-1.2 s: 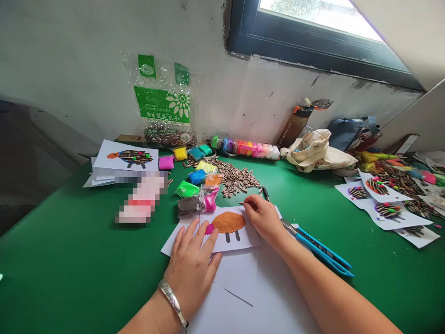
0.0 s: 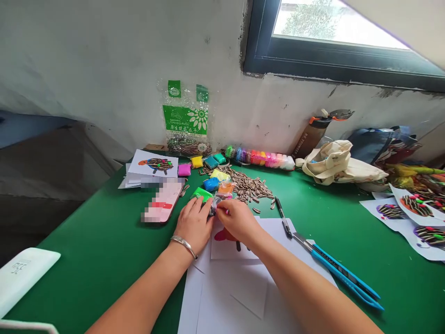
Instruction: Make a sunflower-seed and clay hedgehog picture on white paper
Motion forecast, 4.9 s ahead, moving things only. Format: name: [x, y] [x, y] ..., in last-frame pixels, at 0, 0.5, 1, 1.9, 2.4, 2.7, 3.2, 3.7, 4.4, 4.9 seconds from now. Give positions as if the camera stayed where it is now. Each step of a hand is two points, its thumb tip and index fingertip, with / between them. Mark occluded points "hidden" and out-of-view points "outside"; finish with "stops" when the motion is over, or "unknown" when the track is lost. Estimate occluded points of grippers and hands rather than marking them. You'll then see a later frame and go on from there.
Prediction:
dark gray clay packet: [212, 209] [214, 211] [220, 218] [217, 218] [219, 222] [217, 219] [217, 217] [210, 212] [219, 209] hidden
left hand: [211, 214]/[212, 199] [213, 215]/[217, 198] [218, 221]/[226, 204] [218, 222]/[224, 204] [220, 222]/[228, 205] [218, 221]/[224, 203] [220, 220]/[224, 203] [214, 215]/[213, 198] [225, 219]/[232, 209] [228, 208]/[232, 210]
right hand: [221, 209]/[219, 218] [223, 210]/[218, 212] [228, 217]/[225, 217] [227, 220]/[221, 222] [229, 223]/[232, 226] [228, 220]/[224, 225] [227, 220]/[232, 225] [234, 210]/[235, 213] [227, 210]/[231, 216] [235, 204]/[237, 211]

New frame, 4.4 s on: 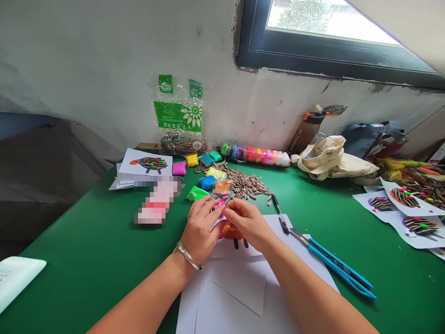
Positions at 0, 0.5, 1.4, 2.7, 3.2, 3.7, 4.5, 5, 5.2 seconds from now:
dark gray clay packet: [215, 208] hidden hidden [200, 211] stops
small piece of dark clay: hidden [232, 198] [226, 206] [218, 210] [217, 210] hidden hidden hidden [230, 218]
left hand: [221, 218]/[229, 207] [224, 207]/[229, 208] [214, 207]/[218, 205] [221, 209]/[221, 211] [219, 211]/[221, 210] [226, 215]/[227, 219] [228, 217]/[238, 227] [233, 220]/[241, 235] [234, 218]/[243, 232]
right hand: [224, 209]/[227, 215] [231, 202]/[233, 210] [230, 206]/[228, 211] [224, 214]/[214, 211] [219, 214]/[214, 206] [221, 224]/[216, 211] [223, 227]/[218, 221] [226, 232]/[225, 233] [231, 228]/[228, 222]

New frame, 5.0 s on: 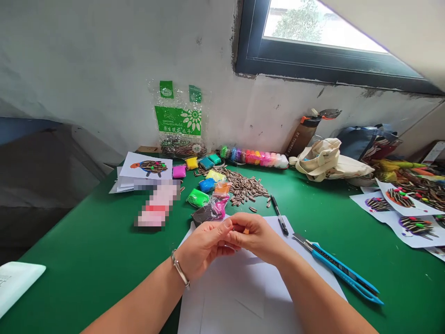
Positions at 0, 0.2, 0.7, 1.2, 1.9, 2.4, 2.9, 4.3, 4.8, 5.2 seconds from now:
small piece of dark clay: hidden [231, 219] [232, 220] hidden hidden [233, 219] [251, 222] [254, 227] stops
left hand: [234, 222]/[242, 236] [234, 219]/[243, 233] [232, 220]/[239, 228] [229, 217]/[237, 226] [228, 217]/[235, 224] [226, 214]/[229, 219] [226, 217]/[228, 219] [224, 221]/[228, 220] stops
right hand: [227, 233]/[226, 234] [232, 229]/[229, 224] [233, 228]/[229, 220] [237, 222]/[228, 224] [236, 221]/[226, 224] [236, 217]/[235, 219] [255, 222]/[249, 224] [262, 230]/[252, 226] [260, 233]/[250, 231] [259, 234]/[250, 232]

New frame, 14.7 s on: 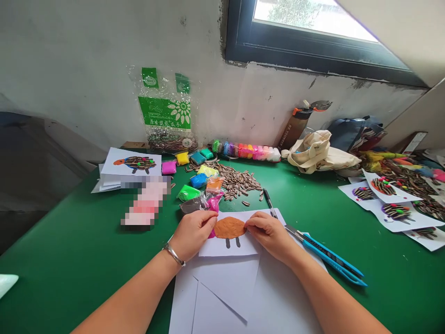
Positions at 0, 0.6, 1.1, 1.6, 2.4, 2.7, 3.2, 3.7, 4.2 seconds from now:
dark gray clay packet: [193, 205] [193, 205] [193, 205] [193, 205] [193, 205] [199, 209] [200, 206] [203, 208] [207, 209]
small piece of dark clay: [245, 227] [246, 229] [251, 216] [216, 213] hidden hidden hidden hidden hidden
left hand: [215, 218]/[221, 216] [216, 218]/[221, 216] [216, 216]/[221, 215] [222, 216]/[229, 218] [210, 205]/[215, 214] [201, 216]/[201, 194] [194, 212]/[202, 195] [200, 213]/[209, 194] [203, 214]/[213, 198]
right hand: [250, 226]/[243, 232] [251, 225]/[245, 232] [254, 215]/[250, 219] [222, 216]/[216, 215] [219, 208]/[215, 211] [211, 205]/[205, 209] [211, 206]/[205, 211] [209, 207]/[204, 210] [209, 211]/[214, 207]

